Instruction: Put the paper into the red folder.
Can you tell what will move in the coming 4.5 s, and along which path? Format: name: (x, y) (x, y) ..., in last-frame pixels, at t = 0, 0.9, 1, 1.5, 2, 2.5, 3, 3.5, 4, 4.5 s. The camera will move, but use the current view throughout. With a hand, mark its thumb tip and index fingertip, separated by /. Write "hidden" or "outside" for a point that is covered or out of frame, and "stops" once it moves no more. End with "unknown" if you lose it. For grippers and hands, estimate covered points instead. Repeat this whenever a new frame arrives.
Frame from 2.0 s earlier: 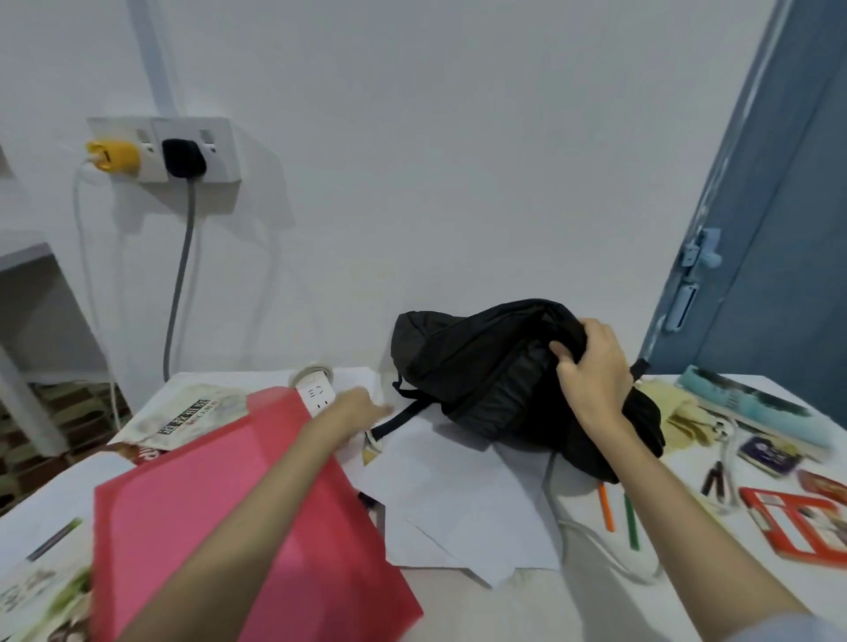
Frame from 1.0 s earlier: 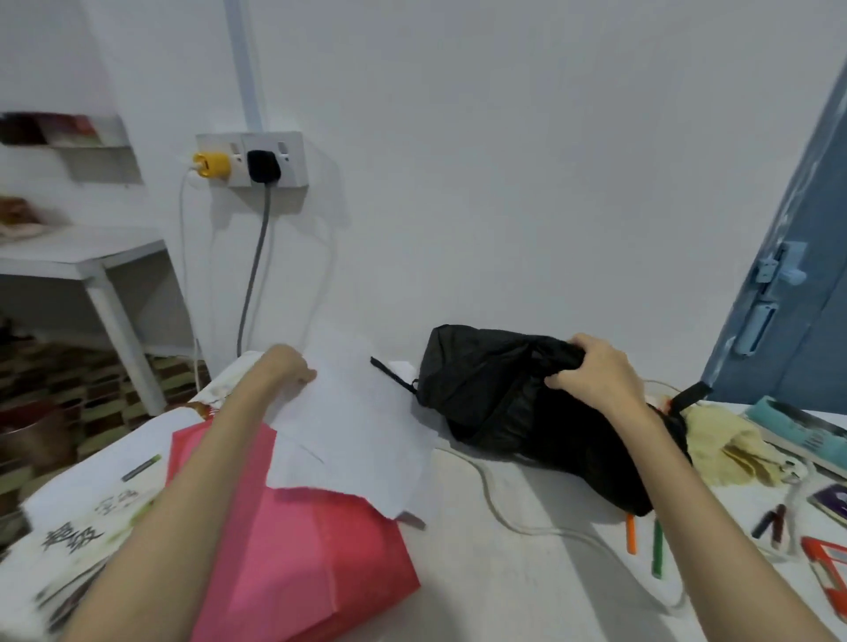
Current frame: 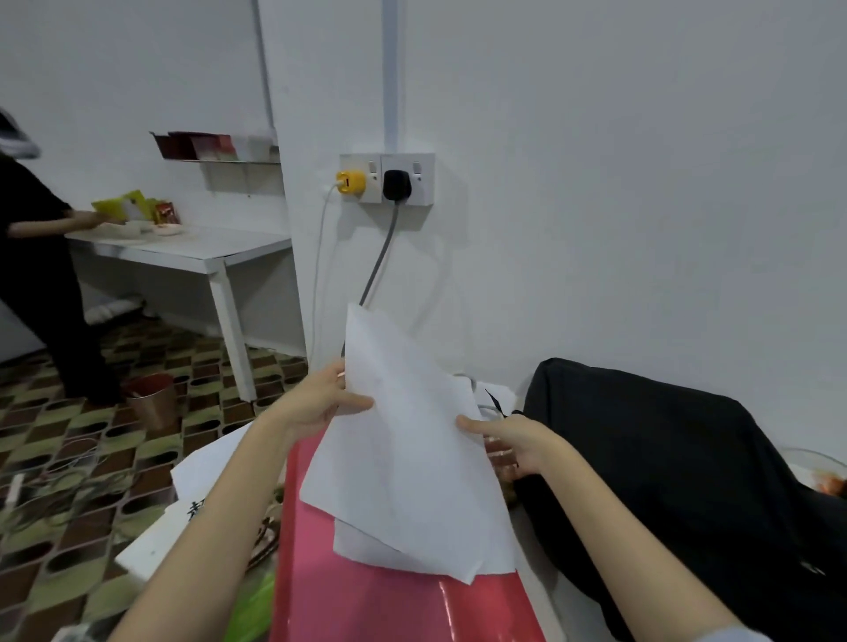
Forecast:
red plastic folder: (397, 582) (397, 582) (397, 582) (397, 582) (388, 526) (400, 532) (387, 534) (358, 514) (364, 517) (371, 505)
white paper sheets: (404, 457) (406, 349) (412, 347) (514, 343) (553, 390) (600, 390) (556, 491) (550, 461) (535, 482) (503, 471)
left hand: (373, 407)/(381, 370) (350, 360)/(355, 369) (353, 353)/(357, 356) (402, 422)/(395, 443) (446, 498)/(427, 472) (500, 437)/(506, 456) (476, 489)/(466, 475) (413, 451)/(424, 439) (417, 470)/(437, 451) (424, 463)/(428, 410)
right hand: (453, 424)/(469, 436) (444, 373)/(452, 376) (447, 362)/(457, 363) (562, 350)/(565, 358) (603, 402)/(606, 413) (646, 410)/(651, 429) (604, 440)/(612, 455) (591, 467)/(601, 463) (568, 464)/(597, 472) (537, 454)/(548, 456)

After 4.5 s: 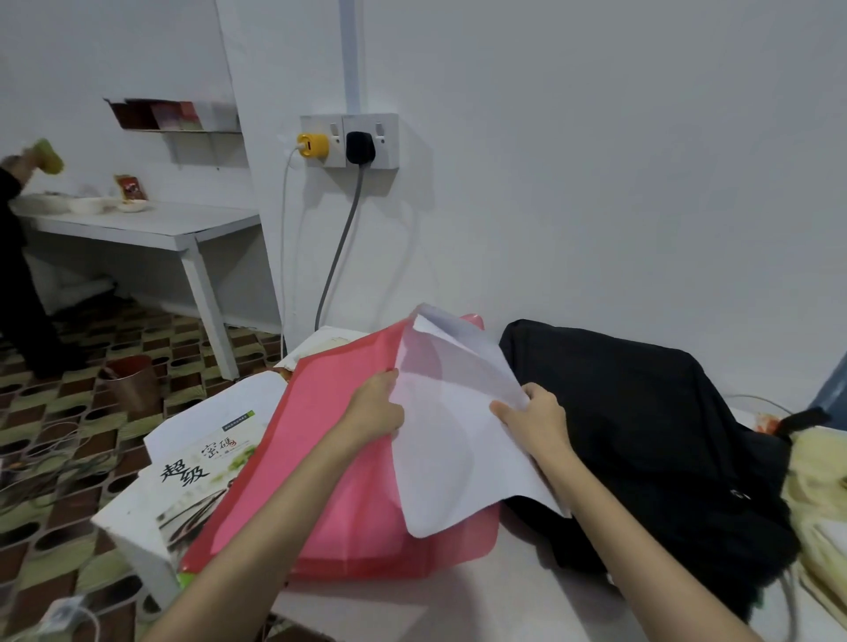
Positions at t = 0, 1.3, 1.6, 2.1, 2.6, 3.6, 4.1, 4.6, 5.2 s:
red plastic folder: (337, 457) (368, 442) (380, 436) (385, 436) (400, 436) (356, 425) stops
white paper sheets: (463, 421) (458, 439) (458, 442) (450, 430) (474, 453) hidden hidden hidden hidden
white paper sheets: (209, 414) (209, 414) (209, 414) (209, 414) (209, 414) (209, 414) (209, 414) (194, 402) (182, 473)
green and white book: (201, 492) (201, 492) (201, 492) (201, 492) (201, 492) (201, 492) (192, 494) (197, 496) (196, 435)
left hand: (388, 417)/(394, 369) (429, 426)/(432, 361) (438, 429)/(439, 365) (451, 442)/(445, 371) (457, 424)/(470, 365) (165, 449)/(154, 462) (173, 449)/(166, 451) (161, 453)/(161, 461) (204, 388)/(202, 408)
right hand: (496, 404)/(507, 406) (443, 446)/(443, 428) (441, 448)/(434, 428) (444, 424)/(442, 420) (464, 393)/(457, 402) (217, 475)/(267, 420) (180, 479)/(245, 427) (211, 451)/(262, 428) (274, 381)/(280, 376)

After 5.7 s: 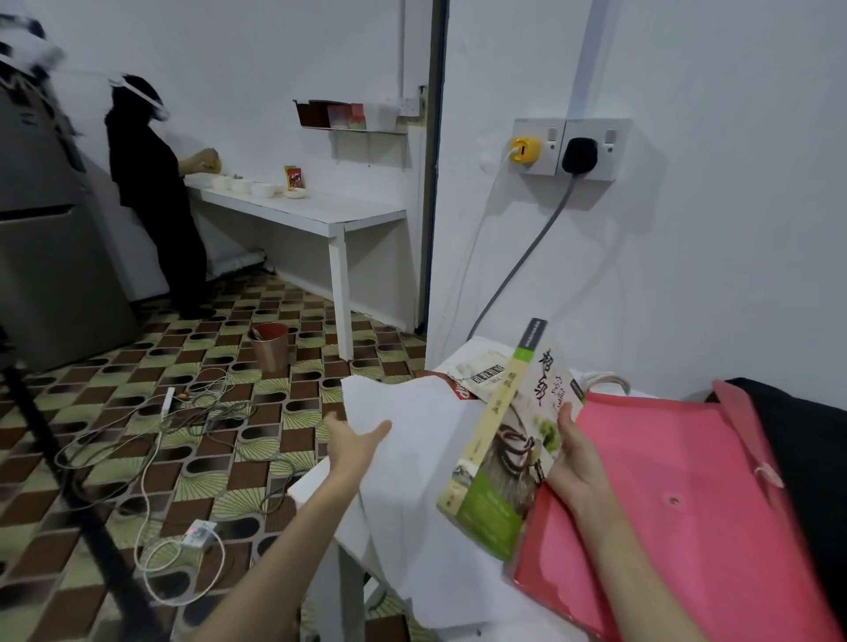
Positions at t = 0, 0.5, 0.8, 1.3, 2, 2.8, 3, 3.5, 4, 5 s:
red plastic folder: (668, 516) (668, 516) (668, 516) (668, 516) (668, 516) (668, 516) (668, 516) (729, 562) (742, 541) outside
white paper sheets: (417, 490) (417, 479) (381, 447) (270, 418) (365, 304) (451, 343) (466, 352) (680, 445) outside outside
green and white book: (513, 443) (517, 442) (518, 444) (434, 471) (422, 489) stops
left hand: (387, 425)/(343, 415) (409, 438)/(357, 408) (338, 382)/(317, 374) (209, 370)/(220, 372) (324, 279)/(326, 295) (401, 339)/(390, 324) (413, 340)/(411, 331) (581, 426)/(607, 434) (808, 545)/(731, 490) (833, 567)/(741, 487)
right hand: (561, 405)/(520, 388) (562, 402)/(523, 385) (561, 409)/(523, 391) (442, 401)/(449, 407) (435, 383)/(482, 344) (487, 384)/(498, 374) (516, 378)/(516, 377) (776, 468)/(768, 476) outside outside

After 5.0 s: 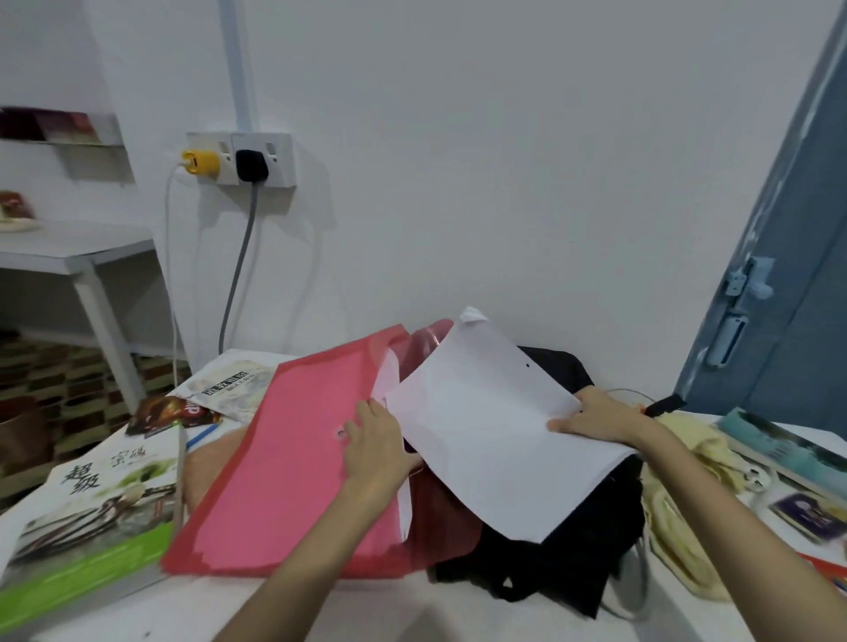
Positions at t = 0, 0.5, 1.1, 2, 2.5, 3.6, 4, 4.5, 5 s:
red plastic folder: (324, 463) (319, 471) (315, 475) (337, 447) (354, 438) (473, 440) (502, 442) (478, 440) (478, 440)
white paper sheets: (393, 443) (402, 509) hidden hidden hidden hidden hidden hidden hidden
white paper sheets: (500, 426) (452, 408) (440, 412) (442, 398) (434, 422) hidden hidden hidden hidden
white power strip: hidden hidden hidden hidden hidden (330, 390) (330, 390) (334, 385) (318, 370)
left hand: (428, 447)/(380, 412) (393, 444)/(391, 436) (368, 427)/(374, 422) (392, 422)/(401, 385) (406, 427)/(416, 377) (301, 420)/(307, 411) (331, 456)/(330, 431) (353, 422)/(353, 381) (342, 393)/(333, 366)
right hand: (551, 422)/(563, 430) (507, 399)/(513, 402) (467, 411)/(477, 404) (452, 386)/(448, 377) (421, 421)/(409, 408) (540, 418)/(551, 393) (549, 450)/(594, 436) (362, 411)/(353, 406) (339, 435)/(355, 441)

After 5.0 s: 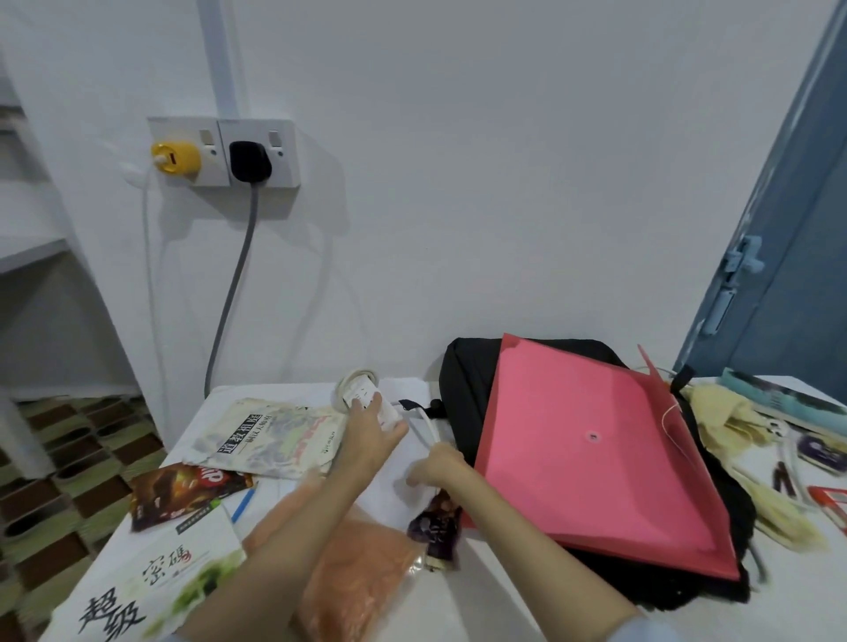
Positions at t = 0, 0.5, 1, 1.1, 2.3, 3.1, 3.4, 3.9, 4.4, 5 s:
red plastic folder: (596, 453) (596, 453) (596, 453) (596, 453) (596, 453) (596, 453) (596, 453) (596, 453) (596, 453) (563, 451)
white paper sheets: (390, 477) (381, 424) (392, 453) (390, 453) (384, 397) (307, 360) (322, 368) (349, 401) (483, 445) (771, 481)
white power strip: (371, 401) (346, 396) (349, 407) (348, 414) hidden (392, 465) stops
left hand: (403, 423)/(377, 392) (352, 406)/(343, 388) (342, 427)/(339, 406) (341, 442)/(334, 418) (325, 377)/(334, 369) (189, 301)/(218, 292) (226, 347)/(261, 360) (293, 377)/(281, 365) (428, 398)/(429, 394) (660, 465)/(652, 449)
right hand: (415, 471)/(429, 473) (429, 417)/(424, 414) (413, 447)/(421, 449) (412, 464)/(423, 462) (466, 384)/(440, 435) (423, 374)/(398, 363) (412, 330)/(435, 256) (403, 377)/(406, 356) (513, 416)/(521, 408) (814, 463)/(818, 461)

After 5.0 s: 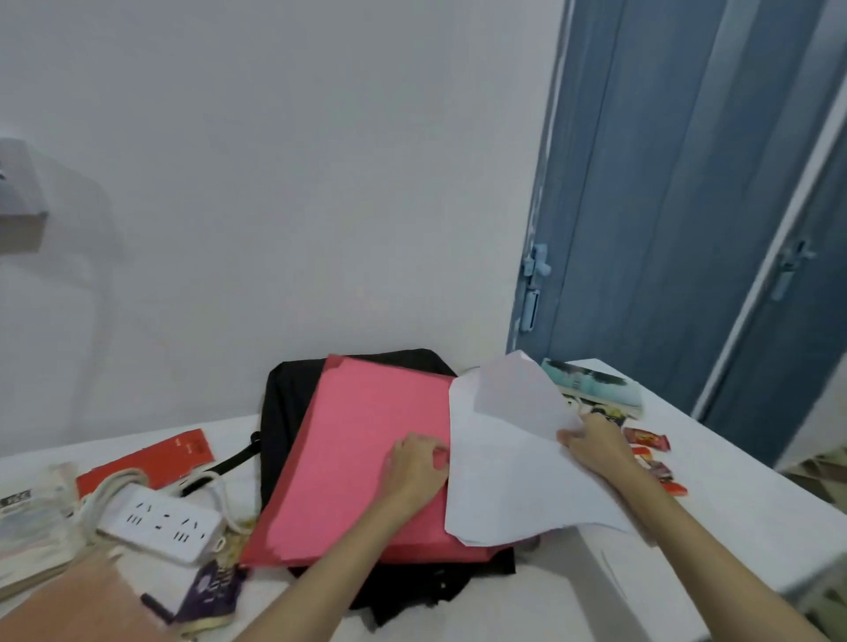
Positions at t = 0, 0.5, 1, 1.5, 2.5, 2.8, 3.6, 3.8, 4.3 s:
black backpack: (364, 490) (364, 490) (364, 490) (364, 490) (364, 490) (364, 490) (399, 493) (414, 474) (442, 362)
red plastic folder: (371, 463) (366, 462) (346, 446) (364, 451) (386, 434) (406, 435) (455, 417) (546, 366) (587, 342)
white paper sheets: (519, 457) (548, 443) (503, 448) (462, 441) (454, 447) (453, 443) (487, 435) (565, 404) (598, 354)
left hand: (448, 460)/(447, 446) (435, 440)/(431, 425) (406, 438)/(417, 427) (399, 444)/(417, 425) (412, 445)/(435, 403) (423, 460)/(455, 417) (283, 494)/(292, 515) (348, 510)/(352, 509) (358, 320)/(370, 312)
right hand: (564, 433)/(573, 430) (582, 429)/(591, 425) (529, 429)/(523, 408) (498, 424)/(508, 422) (436, 461)/(442, 449) (430, 451)/(428, 447) (495, 389)/(496, 376) (591, 340)/(581, 336) (628, 336)/(614, 356)

